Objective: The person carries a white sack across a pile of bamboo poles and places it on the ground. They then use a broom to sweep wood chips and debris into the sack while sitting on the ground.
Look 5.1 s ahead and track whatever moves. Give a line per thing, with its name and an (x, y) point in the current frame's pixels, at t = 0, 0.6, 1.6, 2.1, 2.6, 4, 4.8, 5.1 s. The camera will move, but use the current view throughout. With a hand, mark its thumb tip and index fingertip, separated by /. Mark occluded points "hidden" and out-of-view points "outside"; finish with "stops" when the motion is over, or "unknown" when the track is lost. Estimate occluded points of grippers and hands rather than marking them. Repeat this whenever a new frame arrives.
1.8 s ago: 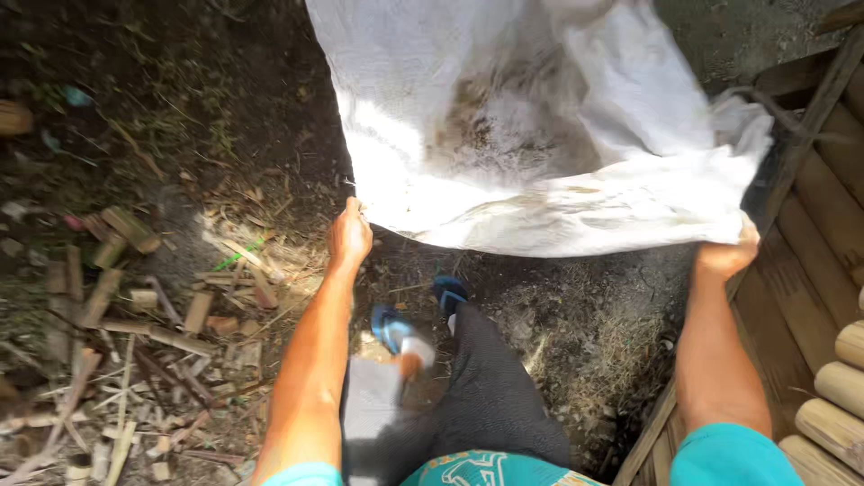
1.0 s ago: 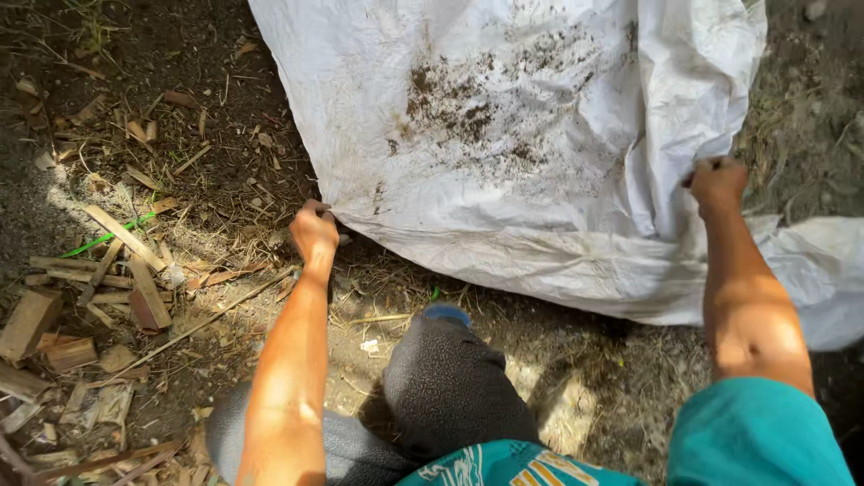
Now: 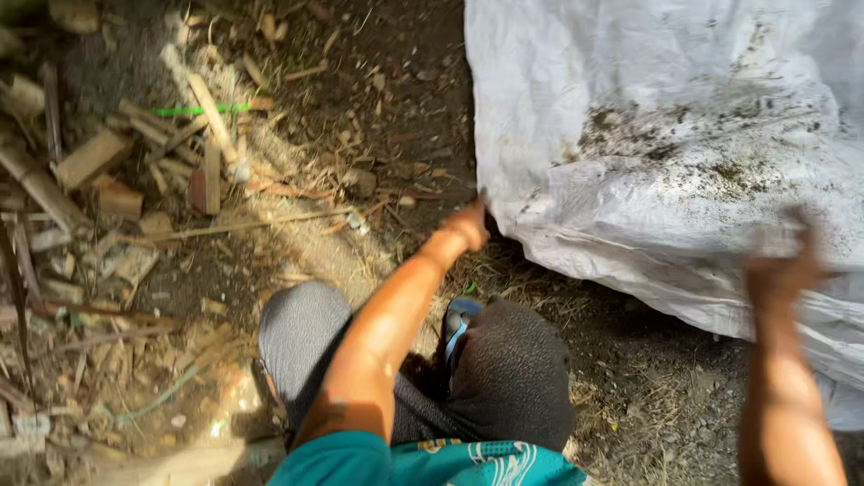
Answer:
white woven sack: (675, 162) (562, 286) outside outside outside (684, 470) (800, 481) (709, 413)
stick broom: hidden outside (142, 371) (513, 358) (471, 333) (473, 440) (598, 414) (375, 349)
left hand: (477, 223)/(481, 189) (283, 463)/(263, 454) (245, 463)/(252, 430) (279, 386)/(285, 375) (320, 393)/(324, 372) (528, 314)/(538, 278) (738, 442)/(770, 385) (641, 349)/(635, 278)
right hand: (707, 245)/(757, 204) (551, 291)/(562, 245) (187, 447)/(200, 381) (503, 420)/(538, 387) (446, 399)/(482, 368) outside outside outside/(470, 452)

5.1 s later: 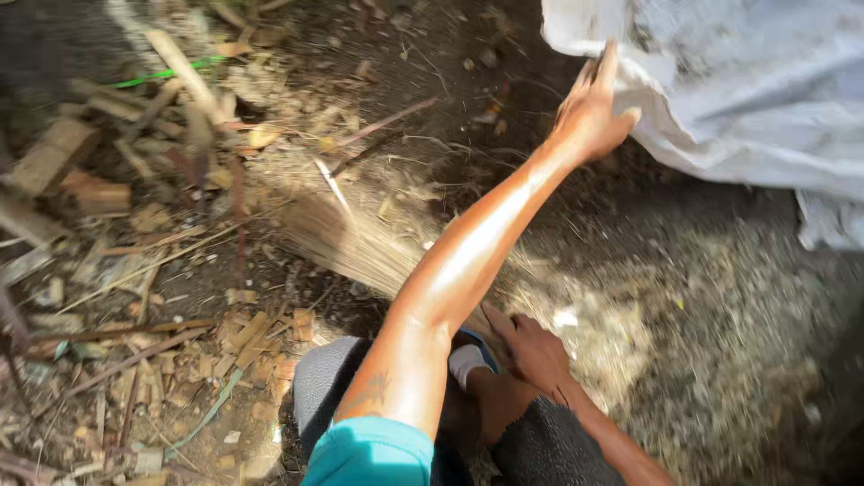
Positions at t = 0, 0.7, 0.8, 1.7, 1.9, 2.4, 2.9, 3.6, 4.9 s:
white woven sack: (729, 81) (541, 84) (525, 89) (538, 57) stops
stick broom: (371, 257) (312, 202) (321, 203) (318, 67) (270, 78) (261, 11) (249, 105) (189, 249) (415, 297)
left hand: (637, 113)/(611, 33) (444, 168)/(403, 126) (423, 164)/(379, 126) (292, 306)/(279, 280) (272, 331)/(254, 308) (242, 382)/(226, 362) (240, 375)/(221, 357) (244, 360)/(232, 339) (183, 382)/(181, 374)
right hand: (516, 349)/(500, 313) (406, 317)/(399, 282) (413, 316)/(405, 270) (369, 140)/(366, 76) (320, 146)/(311, 92) (281, 84)/(276, 28) (301, 187)/(291, 130) (333, 296)/(296, 249) (507, 231)/(474, 201)

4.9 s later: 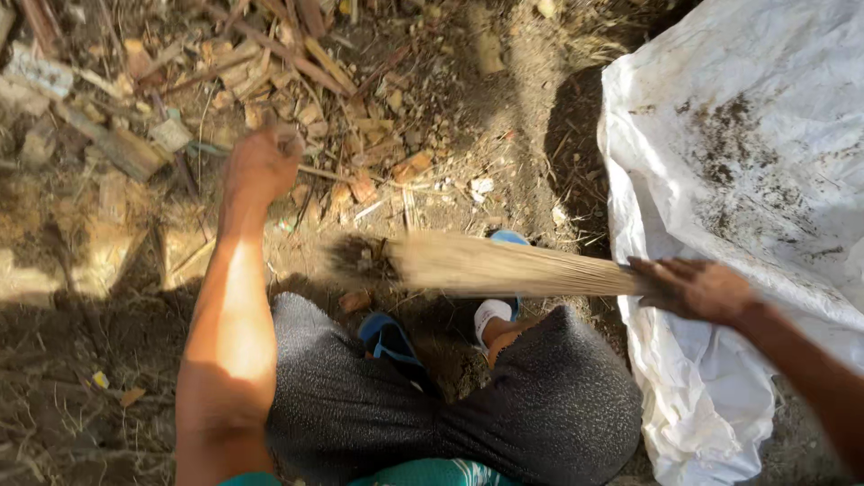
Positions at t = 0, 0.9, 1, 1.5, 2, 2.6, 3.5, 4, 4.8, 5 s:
stick broom: (506, 267) (647, 137) (632, 191) (725, 156) (438, 256) (375, 183) (429, 37) (336, 292) (216, 205) (231, 116)
left hand: (299, 146)/(294, 137) (353, 98)/(345, 80) (356, 106)/(348, 86) (363, 120)/(354, 94) (274, 139)/(249, 107) (222, 167)/(194, 144) (204, 185)/(173, 163) (213, 176)/(189, 148) (273, 158)/(254, 128) (281, 130)/(249, 87)
right hand: (643, 295)/(635, 251) (750, 96)/(761, 51) (743, 117)/(749, 75) (757, 128)/(746, 88) (530, 211)/(520, 191) (478, 175)/(497, 154) (490, 127)/(502, 93) (405, 281)/(387, 255) (335, 235)/(327, 203) (335, 210)/(329, 171)

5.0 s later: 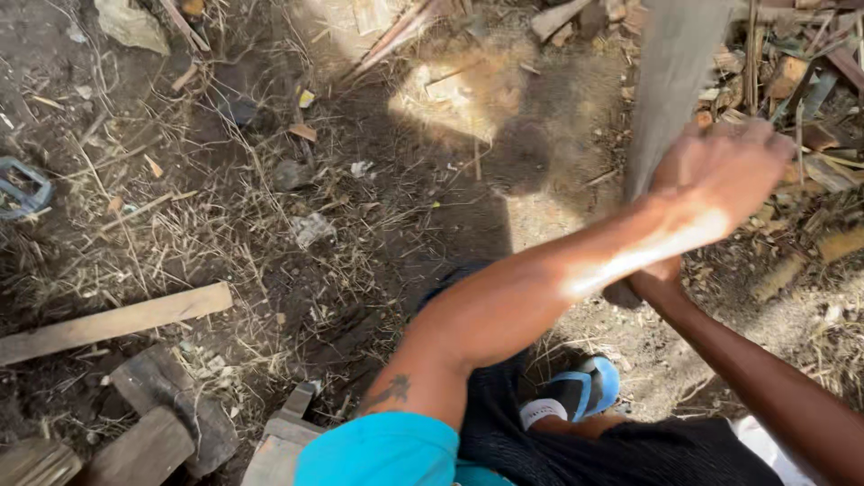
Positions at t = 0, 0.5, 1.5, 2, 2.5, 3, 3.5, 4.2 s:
stick broom: (668, 108) (556, 107) (475, 43) (396, 6) (446, 15) (531, 44) (788, 72) outside
left hand: (749, 174)/(780, 132) (798, 220)/(810, 189) (639, 97)/(655, 65) (580, 75)/(569, 56) (655, 106)/(655, 68) (679, 110)/(677, 80) (696, 96)/(697, 69) (715, 112)/(717, 93)
right hand: (616, 231)/(642, 207) (529, 221)/(556, 198) (464, 128)/(488, 104) (393, 101)/(412, 70) (447, 153)/(457, 127) (507, 161)/(521, 143) (677, 139)/(706, 142) (662, 106)/(676, 105)

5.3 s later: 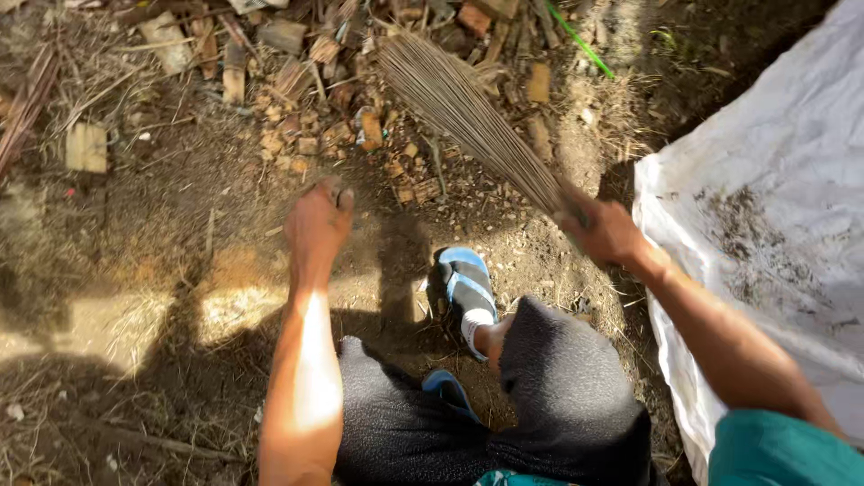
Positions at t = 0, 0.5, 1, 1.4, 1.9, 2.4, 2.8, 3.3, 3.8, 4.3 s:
stick broom: (479, 132) (519, 141) (538, 129) (527, 142) (586, 63) (581, 123) (612, 93) (555, 135) (585, 123) (551, 91)
left hand: (350, 192)/(340, 185) (382, 184)/(371, 173) (407, 183)/(393, 168) (453, 177)/(447, 161) (448, 163)/(441, 152) (476, 110)/(470, 111) (397, 45)/(395, 54) (447, 1)/(438, 16) outside outside
right hand: (556, 217)/(562, 175) (559, 235)/(577, 197) (590, 229)/(606, 186) (586, 249)/(600, 206) (639, 152)/(640, 130) (647, 209)/(652, 171) (650, 188)/(662, 151) (631, 226)/(640, 188) (621, 221)/(645, 189) (633, 174)/(641, 139)

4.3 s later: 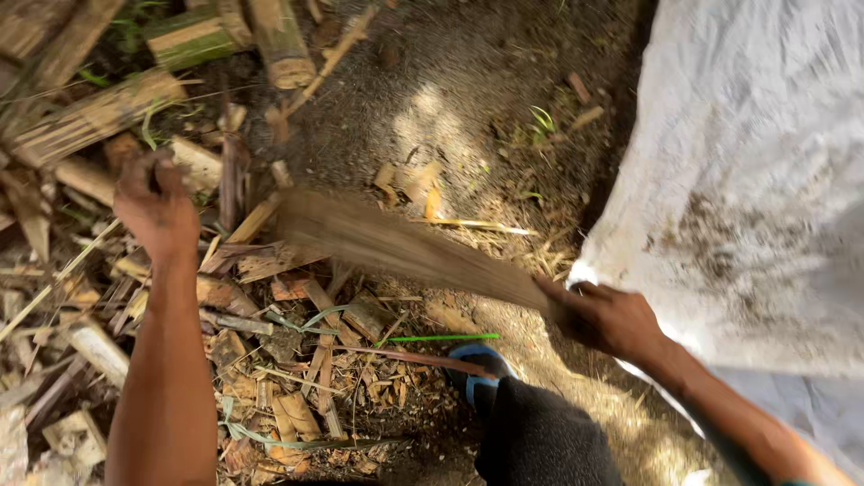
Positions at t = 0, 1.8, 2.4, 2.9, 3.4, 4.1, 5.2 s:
white woven sack: (743, 223) (743, 223) (743, 223) (743, 223) (643, 261) (656, 296) (656, 296)
stick broom: (425, 257) outside stops
short green bamboo piece: (198, 38) (277, 171) (563, 308) (556, 279) (687, 391) outside (705, 248)
flat split bamboo slat: (101, 116) (101, 116) (82, 113) (230, 163) (378, 208) (413, 208) (673, 339)
right hand: (563, 317)/(548, 272) (311, 208)/(319, 167) (551, 307)/(551, 300) (521, 302)/(562, 267) (629, 371)/(651, 380) outside (469, 250)/(479, 236)

